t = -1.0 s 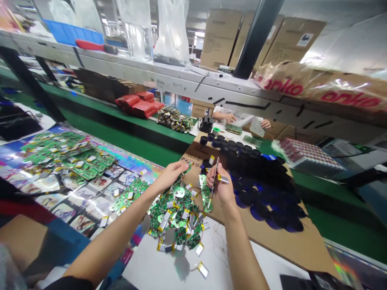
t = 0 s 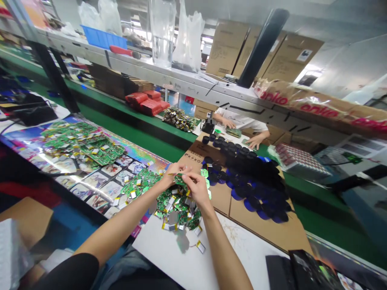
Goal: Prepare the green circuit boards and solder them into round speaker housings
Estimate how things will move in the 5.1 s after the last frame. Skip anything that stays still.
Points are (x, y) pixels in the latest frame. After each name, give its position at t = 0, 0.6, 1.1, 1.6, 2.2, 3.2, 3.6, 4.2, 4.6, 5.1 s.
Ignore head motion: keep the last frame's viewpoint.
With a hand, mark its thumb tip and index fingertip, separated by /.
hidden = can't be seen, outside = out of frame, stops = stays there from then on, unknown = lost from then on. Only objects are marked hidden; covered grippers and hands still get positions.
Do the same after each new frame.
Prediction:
small green circuit board panel: (183, 180) (205, 180) (205, 177) (215, 153) (206, 160) hidden hidden hidden hidden hidden
large green circuit board panel: (138, 184) (138, 184) (138, 184) (138, 184) (138, 184) (138, 184) (145, 184) (143, 186) (140, 184) (157, 155)
left hand: (193, 169)/(182, 175) (194, 168)/(187, 172) (199, 167)/(190, 176) (199, 152)/(201, 161) (208, 146)/(202, 160) (177, 167)/(171, 172) (144, 183)/(139, 174) (147, 175)/(144, 170) (145, 172)/(137, 171) (157, 145)/(155, 138)
right hand: (183, 175)/(183, 182) (204, 180)/(204, 183) (205, 185)/(209, 187) (223, 161)/(219, 166) (212, 162)/(210, 167) (186, 182)/(182, 182) (189, 182)/(184, 183) (183, 194)/(178, 193) (188, 197)/(183, 193) (189, 178)/(184, 178)

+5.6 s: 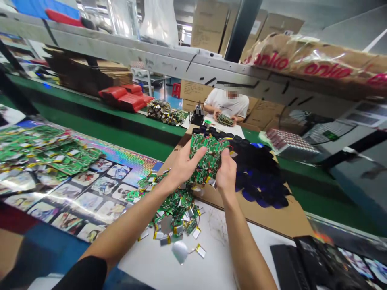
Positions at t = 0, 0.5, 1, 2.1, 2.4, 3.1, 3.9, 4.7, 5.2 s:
large green circuit board panel: (207, 158) (197, 150) (192, 145) (196, 146) (202, 149) (197, 148) (199, 141) (196, 164) (208, 156)
left hand: (207, 146)/(206, 140) (205, 144)/(207, 142) (197, 139)/(198, 139) (195, 136)/(193, 146) (200, 140)/(201, 147) (193, 134)/(195, 157) unknown
right hand: (224, 148)/(209, 152) (219, 145)/(207, 151) (211, 147)/(206, 161) (218, 165)/(216, 163) (211, 155)/(210, 169) (211, 149)/(202, 165) (219, 150)/(211, 162) (207, 159)/(212, 170) (217, 149)/(216, 152)

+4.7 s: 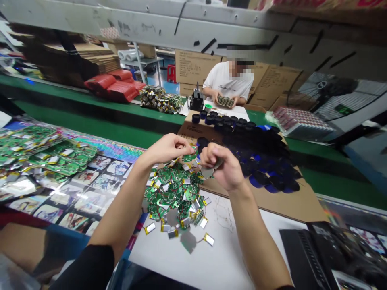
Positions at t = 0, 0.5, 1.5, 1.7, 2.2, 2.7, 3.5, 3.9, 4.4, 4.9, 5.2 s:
large green circuit board panel: (197, 160) (208, 153) (215, 176) (217, 176) (220, 175) (239, 184) hidden hidden hidden hidden hidden
round green circuit board with battery: hidden hidden hidden hidden hidden hidden (193, 183) (222, 195) (278, 258) (251, 254) (242, 234)
left hand: (196, 151)/(188, 158) (212, 166)/(207, 164) (208, 177)/(210, 176) (223, 174)/(222, 172) (212, 169)/(215, 165) (236, 173)/(220, 182) (187, 161)/(182, 161) (221, 207)/(233, 192) (218, 255)/(227, 255) (229, 231)/(231, 226) (245, 243)/(230, 236)
right hand: (210, 150)/(216, 162) (221, 137)/(219, 140) (229, 179)/(223, 170) (228, 179)/(224, 170) (234, 181)/(237, 182) (253, 172)/(248, 184) (186, 186)/(190, 190) (219, 198)/(223, 199) (279, 254)/(280, 259) (256, 253)/(254, 253) (255, 243)/(248, 240)

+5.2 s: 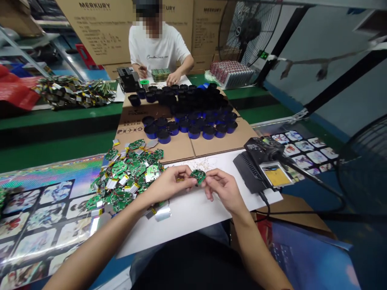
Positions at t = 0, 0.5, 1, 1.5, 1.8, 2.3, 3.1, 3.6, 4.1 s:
round green circuit board with battery: (198, 177) (193, 185) (195, 194) (195, 194) (195, 193) (197, 195) (237, 135) (237, 136) (220, 170)
black soldering iron: (296, 168) (296, 168) (377, 217) (310, 202) (312, 193) (348, 207) (356, 230) (348, 226) (271, 181)
left hand: (200, 182)/(191, 184) (194, 189)/(181, 192) (198, 198)/(183, 200) (198, 197)/(184, 199) (198, 197)/(184, 199) (198, 198)/(183, 199) (240, 135)/(235, 139) (239, 138)/(236, 143) (224, 173)/(213, 176)
right hand: (206, 177)/(205, 179) (303, 196)/(301, 184) outside (282, 191)/(299, 190) (271, 187)/(298, 187) (283, 195)/(316, 198) (300, 212)/(327, 221) (301, 213)/(322, 222) (271, 203)/(265, 187)

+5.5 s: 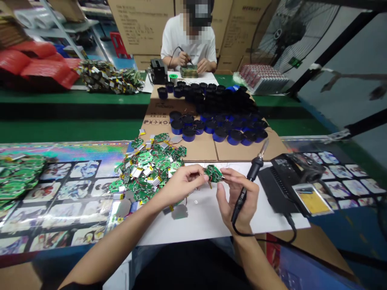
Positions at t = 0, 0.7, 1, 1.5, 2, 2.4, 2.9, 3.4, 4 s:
round green circuit board with battery: (213, 173) (230, 180) (244, 183) (227, 189) (223, 186) (231, 192) (212, 206) (211, 201) (210, 202)
black soldering iron: (251, 177) (263, 183) (276, 188) (251, 182) (250, 184) (253, 185) (228, 202) (263, 197) (253, 204)
round blue and black speaker housing: (189, 135) (190, 133) (195, 147) (213, 205) (210, 203) (209, 202) (212, 199) stops
left hand: (211, 175)/(203, 185) (190, 141)/(189, 136) (199, 153)/(193, 150) (218, 200)/(214, 179) (216, 187)/(210, 180) (212, 210)/(213, 201) (207, 197)/(204, 194) (206, 204)/(202, 207) (201, 203)/(199, 206)
right hand: (216, 187)/(229, 179) (227, 191)/(243, 183) (241, 193)/(254, 187) (233, 199)/(231, 194) (220, 201)/(234, 196) (231, 203)/(238, 196) (219, 217)/(216, 208) (277, 214)/(265, 191) (247, 202)/(251, 197)

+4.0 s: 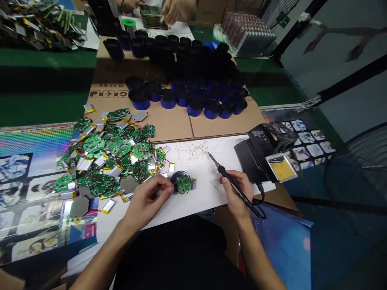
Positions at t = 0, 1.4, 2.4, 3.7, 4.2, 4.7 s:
round green circuit board with battery: (183, 184) (188, 185) (184, 188) (186, 189) (185, 191) (184, 193)
black soldering iron: (229, 179) (221, 180) (209, 178) (208, 177) (207, 178) (207, 181)
left hand: (173, 188)/(172, 190) (180, 182)/(179, 183) (181, 184)/(180, 186) (186, 188)/(187, 189) (185, 186)/(186, 185) (186, 188)/(185, 188)
right hand: (223, 178)/(227, 173) (208, 183)/(205, 182) (186, 184)/(193, 180) (193, 186)/(188, 181) (192, 184)/(188, 177) (192, 184)/(188, 178)

